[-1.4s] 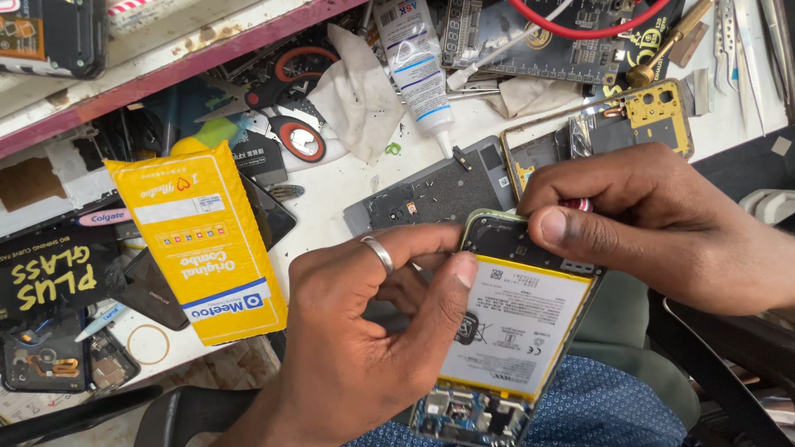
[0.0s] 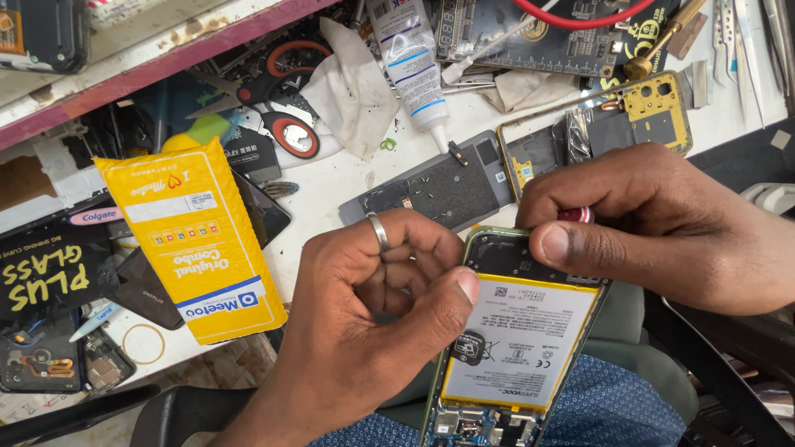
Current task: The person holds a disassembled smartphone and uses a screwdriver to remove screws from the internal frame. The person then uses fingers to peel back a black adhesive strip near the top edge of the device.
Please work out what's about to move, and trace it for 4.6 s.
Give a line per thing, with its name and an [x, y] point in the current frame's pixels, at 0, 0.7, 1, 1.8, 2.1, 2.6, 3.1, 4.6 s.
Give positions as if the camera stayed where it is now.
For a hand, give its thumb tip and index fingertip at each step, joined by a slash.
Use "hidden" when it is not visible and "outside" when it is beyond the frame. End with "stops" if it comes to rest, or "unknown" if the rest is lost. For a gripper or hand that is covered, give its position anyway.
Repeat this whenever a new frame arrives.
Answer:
disassembled smartphone with white battery: [513, 343] [504, 335] [512, 341] [499, 329] [510, 337] [506, 334] [401, 292] [425, 202]
silver screwdriver with red cap: [574, 217] [565, 235] [565, 226] [557, 232] [575, 200] [620, 157] [658, 100] [564, 107]
left hand: [468, 284]/[457, 280] [458, 303]/[447, 292] [464, 301]/[453, 287] [461, 291]/[453, 280] [479, 295]/[477, 292] [474, 277]/[485, 284] [337, 187]/[398, 205] [271, 176]/[302, 150]
right hand: [542, 240]/[548, 274] [532, 266]/[546, 281] [524, 258]/[533, 283] [514, 261]/[519, 281] [540, 215]/[534, 253] [583, 117]/[555, 101] [700, 41]/[684, 8] [557, 165]/[540, 112]

